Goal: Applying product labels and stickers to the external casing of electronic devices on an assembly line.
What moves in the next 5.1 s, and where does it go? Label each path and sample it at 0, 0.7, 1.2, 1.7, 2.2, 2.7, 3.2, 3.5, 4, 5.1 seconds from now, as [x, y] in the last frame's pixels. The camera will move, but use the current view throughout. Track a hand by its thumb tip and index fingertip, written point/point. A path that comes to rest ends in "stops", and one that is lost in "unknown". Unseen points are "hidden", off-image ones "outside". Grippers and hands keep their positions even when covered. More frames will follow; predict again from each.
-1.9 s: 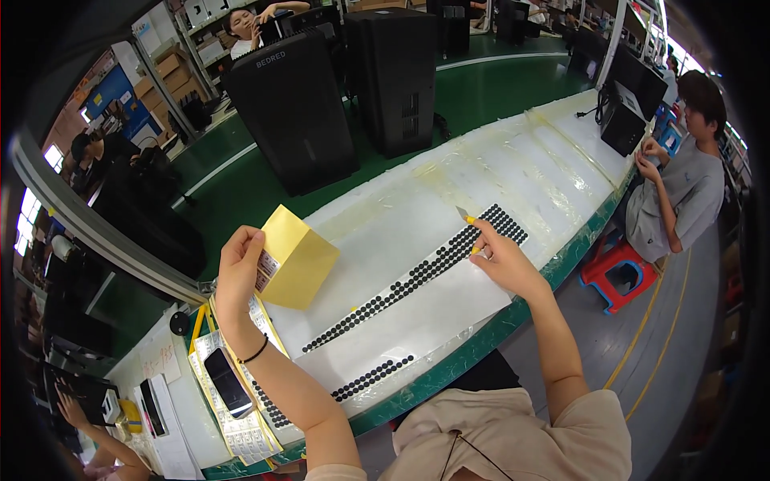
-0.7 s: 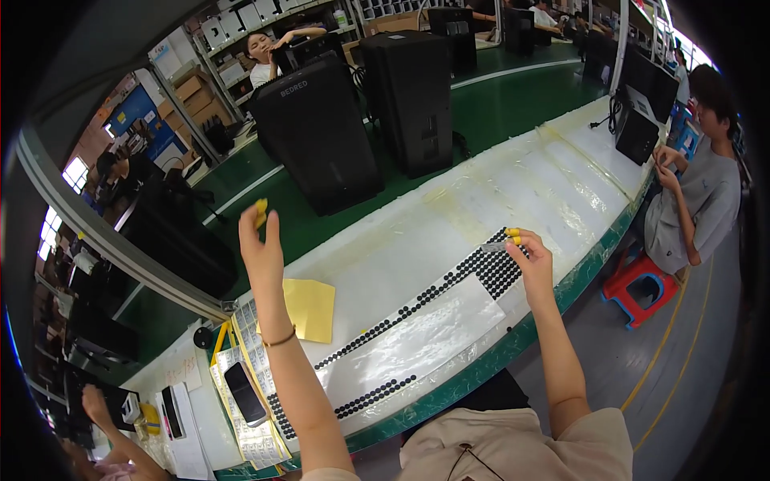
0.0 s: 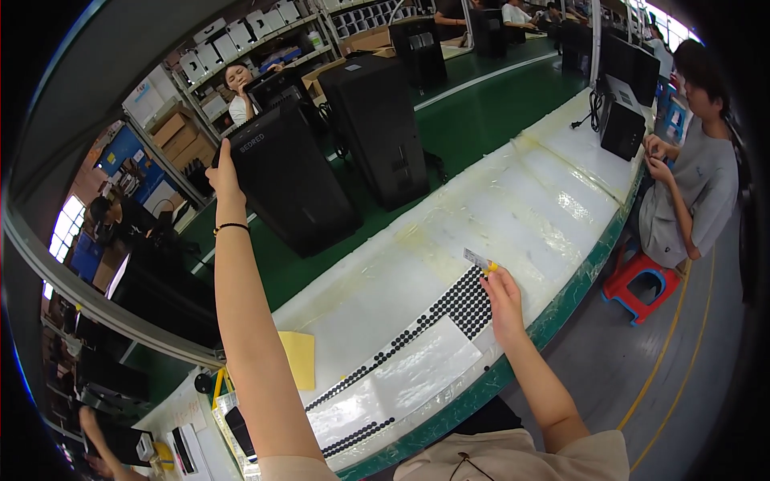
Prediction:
black dehumidifier: [289, 178] [290, 179] [337, 243] [364, 252] [297, 241] [340, 303] [324, 335] [322, 334] [316, 335] [314, 340]
silver product label: [475, 259] [509, 232] hidden hidden hidden hidden [327, 381] [324, 391] [320, 388] [319, 386]
left hand: [229, 139]/[212, 170] [247, 197]/[225, 198] [228, 280]/[243, 245] [290, 295]/[302, 278] [304, 359]/[261, 333] [291, 412]/[246, 380] [359, 466]/[254, 446] [356, 460]/[265, 437] [357, 461]/[269, 445] [353, 456]/[267, 452]
right hand: [491, 277]/[486, 267] [500, 261]/[510, 243] [433, 196]/[406, 224] [435, 244]/[427, 247] [372, 151]/[346, 153] [324, 208]/[317, 188] [335, 373]/[333, 354] [293, 401]/[250, 322] [301, 386]/[240, 312] [301, 372]/[251, 335]

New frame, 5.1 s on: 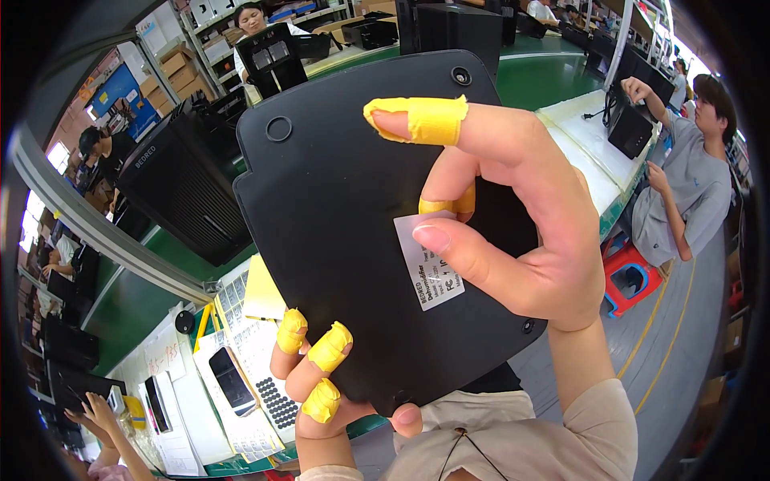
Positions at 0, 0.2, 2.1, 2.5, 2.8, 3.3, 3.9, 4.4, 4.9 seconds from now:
black dehumidifier: [379, 234] [380, 234] [362, 175] [358, 188] stops
silver product label: [428, 261] [430, 260] hidden hidden hidden hidden [326, 65] stops
round black rubber pad: hidden hidden hidden hidden hidden hidden [454, 220] [395, 68] [394, 70]
left hand: [427, 377]/[332, 375] [421, 377]/[331, 377] [258, 100]/[276, 75] [353, 273]/[359, 249] [383, 373]/[388, 359] [393, 371]/[394, 360] [402, 373]/[399, 370] [404, 372]/[398, 370] [396, 368]/[390, 366]
right hand: [431, 226]/[423, 138] [430, 229]/[420, 150] [419, 94]/[426, 60] [428, 310]/[427, 306] [421, 365]/[415, 362] [416, 365]/[414, 358] [457, 227]/[467, 218] [403, 75]/[408, 63] [411, 73]/[413, 58]

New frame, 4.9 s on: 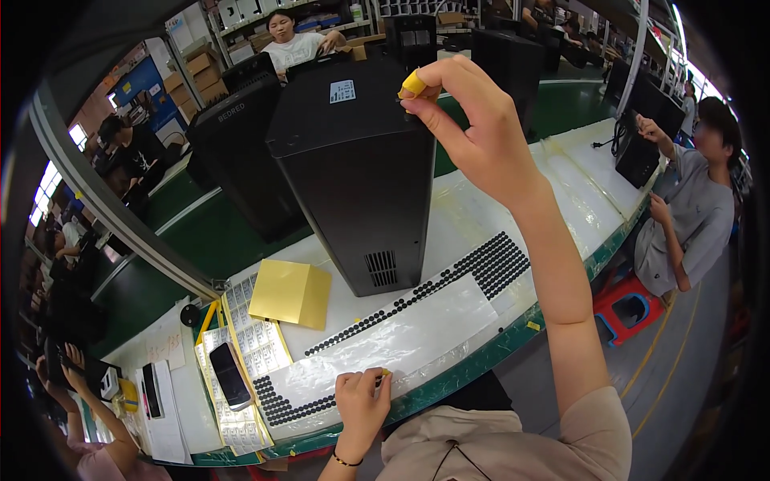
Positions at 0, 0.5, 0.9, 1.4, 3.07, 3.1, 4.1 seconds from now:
black dehumidifier: [359, 174] [367, 173] [358, 179] [356, 180] [376, 296] [378, 295] [363, 276]
silver product label: [342, 91] [355, 98] [349, 120] [350, 134] [368, 341] [370, 341] [361, 296]
round black rubber pad: [401, 102] hidden hidden hidden hidden hidden [464, 406]
round black rubber pad: hidden hidden [289, 213] [294, 244] [334, 442] [335, 440] [323, 426]
round black rubber pad: hidden hidden hidden hidden [248, 218] [251, 215] [259, 174]
round black rubber pad: hidden hidden [475, 182] [484, 213] [493, 437] [494, 437] [561, 375]
left hand: [389, 378]/[383, 376] [270, 250]/[253, 247] [280, 217]/[269, 207] [278, 258]/[276, 250] [237, 221]/[185, 154] [237, 221]/[190, 157] [258, 145]/[267, 110]
right hand: [416, 106]/[417, 92] [456, 134]/[461, 122] [478, 188]/[491, 177] [485, 222]/[501, 206] [470, 430]/[472, 428] [470, 432]/[475, 428] [507, 372]/[516, 382]

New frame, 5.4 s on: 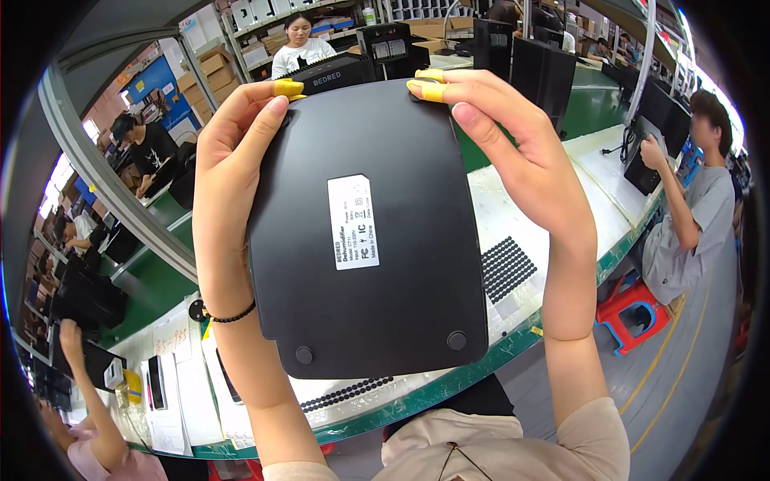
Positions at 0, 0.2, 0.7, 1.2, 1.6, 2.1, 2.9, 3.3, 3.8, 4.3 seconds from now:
black dehumidifier: [367, 234] [366, 230] [363, 231] [347, 198] [329, 185] [331, 175] [309, 270] [228, 258] [216, 211] [240, 160]
silver product label: [353, 222] [350, 221] [347, 226] [332, 172] [313, 131] [306, 143] [208, 284] [141, 310] [182, 248] [203, 150]
round black rubber pad: [456, 340] [454, 338] [453, 343] [430, 280] [389, 192] [336, 233] hidden hidden hidden hidden
round black rubber pad: [304, 355] [303, 353] [301, 357] [280, 301] [257, 223] [236, 229] hidden hidden hidden hidden
round black rubber pad: [416, 95] [414, 96] [411, 96] [387, 75] [364, 67] hidden hidden hidden hidden hidden
left hand: [281, 98]/[293, 90] [279, 97]/[288, 86] [273, 100]/[282, 87] [277, 91]/[289, 83] [263, 100]/[276, 88] [375, 339]/[384, 331] [370, 305]/[385, 294] [343, 287]/[355, 271] [319, 255]/[326, 233] [311, 244]/[314, 222]
right hand: [455, 115]/[424, 93] [445, 102]/[418, 70] [421, 94]/[385, 64] [431, 96]/[422, 69] [359, 264]/[405, 146] [332, 285]/[375, 196] [280, 406]/[264, 387] [262, 411]/[234, 395] [258, 311]/[251, 274] [233, 211]/[241, 179]

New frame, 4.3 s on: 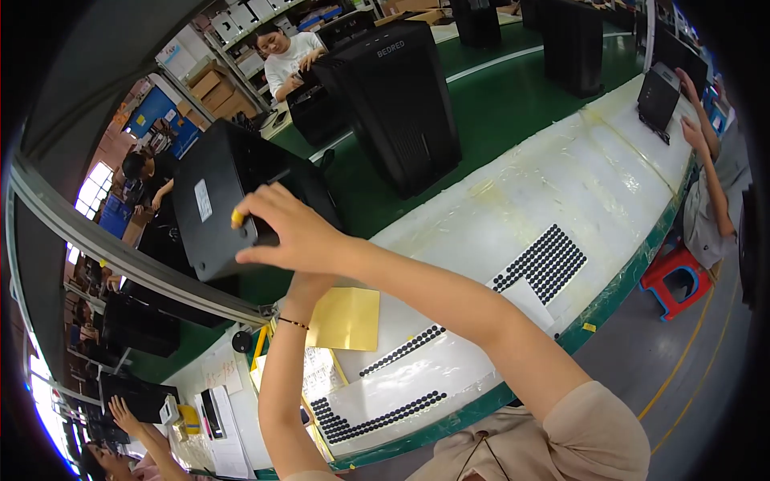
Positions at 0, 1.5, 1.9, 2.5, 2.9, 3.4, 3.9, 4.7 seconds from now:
black dehumidifier: [247, 198] [294, 154] stops
black dehumidifier: [395, 108] [395, 108] [410, 104] [424, 99] [467, 94] [518, 193] [505, 193] [433, 194]
silver product label: [202, 200] [254, 103] stops
left hand: [345, 260]/[345, 236] [476, 280]/[476, 259] [477, 280]/[476, 260] [476, 276]/[473, 255] [455, 243]/[452, 230] [453, 204]/[480, 188] [432, 238]/[448, 219] [458, 297]/[371, 251]
right hand: [251, 260]/[251, 223] [318, 78]/[318, 53] [426, 29]/[462, 33] [450, 29]/[475, 32] [530, 67]/[536, 60] [608, 181]/[582, 162] [605, 211]/[587, 192] [470, 208]/[465, 185]

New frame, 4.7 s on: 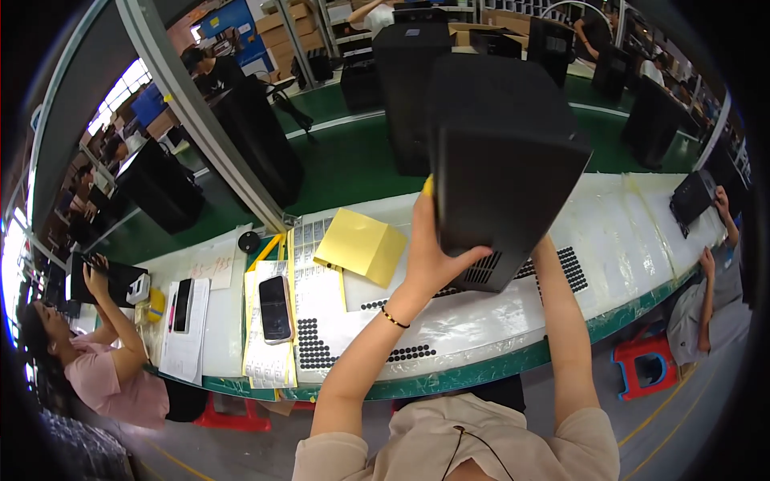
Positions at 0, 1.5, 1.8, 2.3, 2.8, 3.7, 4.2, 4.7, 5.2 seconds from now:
yellow label backing sheet: [360, 247] [448, 304] [450, 324] [459, 318] [437, 293] [433, 66] [394, 106] [354, 155] [354, 159]
black dehumidifier: [499, 168] [506, 170] [506, 170] [506, 170] [506, 170] [501, 161] [512, 197] [504, 249] [502, 249]
silver product label: hidden hidden [475, 331] [477, 323] [471, 354] [518, 326] [616, 274] [550, 246] [549, 253]
left hand: [489, 257]/[438, 186] [415, 352]/[437, 353] [446, 370]/[464, 363] [442, 355]/[453, 335] [390, 298]/[395, 287] [438, 106]/[426, 78] [418, 270]/[370, 161] [444, 366]/[345, 218] [443, 370]/[338, 224]
right hand: [511, 204]/[513, 185] [524, 315]/[528, 300] [489, 321]/[489, 306] [486, 316]/[491, 312] [485, 368]/[493, 365] [530, 339]/[544, 336] [655, 260]/[672, 232] [559, 211]/[567, 97] [553, 222]/[569, 112]

